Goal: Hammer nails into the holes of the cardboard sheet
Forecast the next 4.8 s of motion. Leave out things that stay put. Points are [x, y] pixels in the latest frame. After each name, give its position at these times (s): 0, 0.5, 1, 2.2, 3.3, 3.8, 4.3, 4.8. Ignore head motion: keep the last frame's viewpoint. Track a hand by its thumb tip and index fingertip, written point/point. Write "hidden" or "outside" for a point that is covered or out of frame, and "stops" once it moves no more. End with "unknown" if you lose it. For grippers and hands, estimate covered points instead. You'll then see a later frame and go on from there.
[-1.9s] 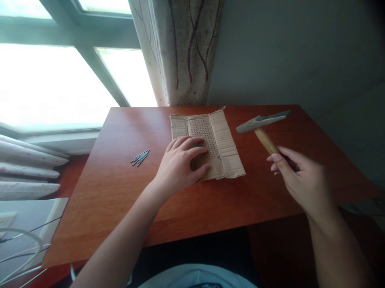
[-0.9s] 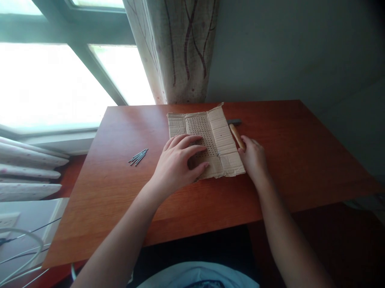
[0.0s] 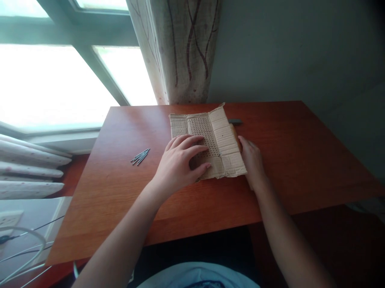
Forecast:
steel nail: hidden hidden hidden [143, 161] [143, 159] [185, 150] [210, 143] [215, 146]
left hand: [209, 164]/[208, 151] [208, 163]/[208, 151] [205, 158]/[206, 148] [137, 164]/[135, 167] [145, 163]/[141, 162] [181, 154]/[176, 153] [214, 147]/[210, 145] [216, 148]/[214, 148]

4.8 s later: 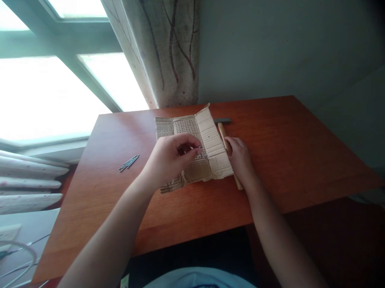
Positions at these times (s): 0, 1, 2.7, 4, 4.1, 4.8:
wooden-handled hammer: [227, 144] [227, 145] [263, 144] [246, 150] [238, 155] [242, 155]
steel nail: [199, 150] [201, 153] [201, 157] stops
left hand: [200, 152]/[199, 152] [201, 152]/[202, 153] [201, 158]/[203, 160] [201, 157]/[203, 161] [201, 158]/[202, 162] [201, 162]/[203, 157]
right hand: [226, 149]/[223, 139] [226, 149]/[222, 138] [269, 167]/[268, 165] [266, 172]/[259, 161] [262, 175]/[257, 164] [264, 176]/[259, 163]

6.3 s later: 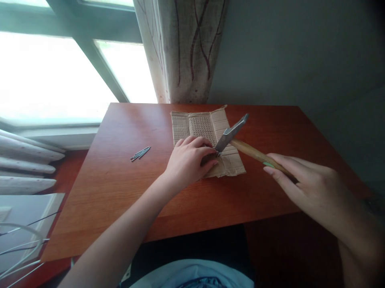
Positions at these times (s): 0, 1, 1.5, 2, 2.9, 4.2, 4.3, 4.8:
wooden-handled hammer: [251, 151] [249, 154] [259, 149] [271, 118] [295, 113] [301, 119] stops
steel nail: hidden hidden hidden hidden hidden [144, 154] [148, 155] [153, 156]
steel nail: hidden hidden hidden hidden hidden [165, 155] [169, 131] [169, 131]
left hand: [217, 160]/[216, 155] [216, 160]/[215, 155] [217, 160]/[216, 154] [193, 140]/[197, 133] [131, 159]/[127, 159] [144, 155]/[143, 152] [148, 156]/[146, 153] [153, 158]/[152, 155]
right hand: [271, 170]/[265, 161] [270, 174]/[262, 161] [274, 168]/[270, 158] [257, 130]/[260, 133] [269, 117]/[268, 134] [272, 121]/[269, 137] [273, 122]/[270, 137] [271, 123]/[268, 137]

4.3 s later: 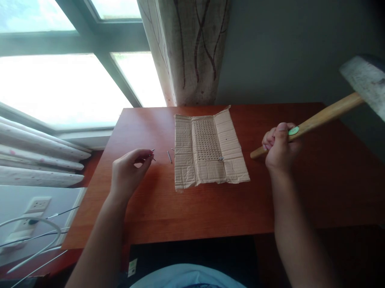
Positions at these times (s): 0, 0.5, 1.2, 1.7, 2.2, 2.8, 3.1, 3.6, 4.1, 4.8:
wooden-handled hammer: [319, 119] [316, 121] [322, 120] [323, 120] [323, 120] [302, 117] [265, 145] [258, 159] [262, 154] [258, 158]
steel nail: [153, 158] [157, 158] [214, 153] [218, 155] [219, 157] [217, 158] stops
left hand: [152, 158]/[151, 155] [157, 160]/[156, 157] [211, 155]/[212, 156] [214, 156]/[215, 158] [214, 158]/[216, 160] [214, 158]/[216, 161] stops
right hand: [283, 123]/[281, 140] [280, 125]/[278, 140] [283, 123]/[281, 142] [283, 124]/[281, 141] [283, 124]/[280, 140] [277, 129]/[278, 139] [274, 161]/[279, 170] [277, 175]/[291, 184] [282, 173]/[299, 183] [275, 175]/[290, 186]

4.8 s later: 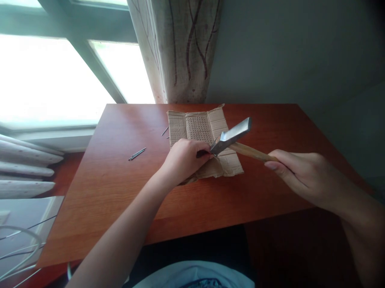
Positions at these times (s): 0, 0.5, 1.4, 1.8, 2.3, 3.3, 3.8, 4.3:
wooden-handled hammer: [251, 152] [256, 151] [255, 150] [251, 150] [247, 151] [253, 145] [295, 108] [288, 111]
left hand: [209, 155]/[210, 158] [211, 164]/[207, 151] [210, 164]/[207, 153] [211, 164]/[207, 151] [210, 164]/[207, 151] [210, 164]/[207, 150] [185, 138]/[187, 136] [158, 136]/[158, 134]
right hand: [267, 166]/[279, 175] [272, 164]/[282, 173] [272, 164]/[280, 174] [270, 165]/[280, 174] [263, 165]/[273, 173] [264, 158]/[268, 164] [268, 113]/[265, 135] [259, 119]/[259, 137]

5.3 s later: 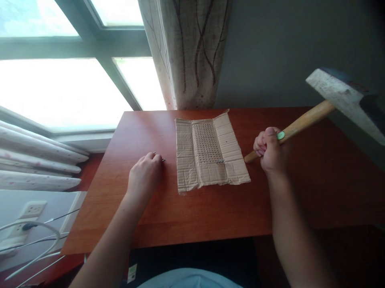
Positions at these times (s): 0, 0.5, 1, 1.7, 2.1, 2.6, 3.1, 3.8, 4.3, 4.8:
wooden-handled hammer: [304, 122] [305, 122] [303, 122] [305, 122] [306, 122] [306, 121] [306, 122] [254, 158] [252, 156] [262, 154]
steel nail: hidden [158, 160] [196, 154] [212, 157] [214, 157] stops
steel nail: [163, 160] hidden hidden [153, 161] stops
left hand: [158, 163]/[159, 167] [154, 161]/[156, 163] [195, 159]/[194, 155] [209, 158]/[211, 158] [210, 158]/[213, 159] [211, 160]/[212, 161] [211, 160]/[213, 162] stops
right hand: [267, 127]/[268, 145] [267, 128]/[269, 146] [268, 128]/[269, 145] [268, 127]/[269, 146] [269, 127]/[270, 146] [270, 127]/[270, 145] [272, 126]/[269, 144] [266, 172]/[266, 173] [270, 172]/[274, 174] [273, 170]/[276, 174]

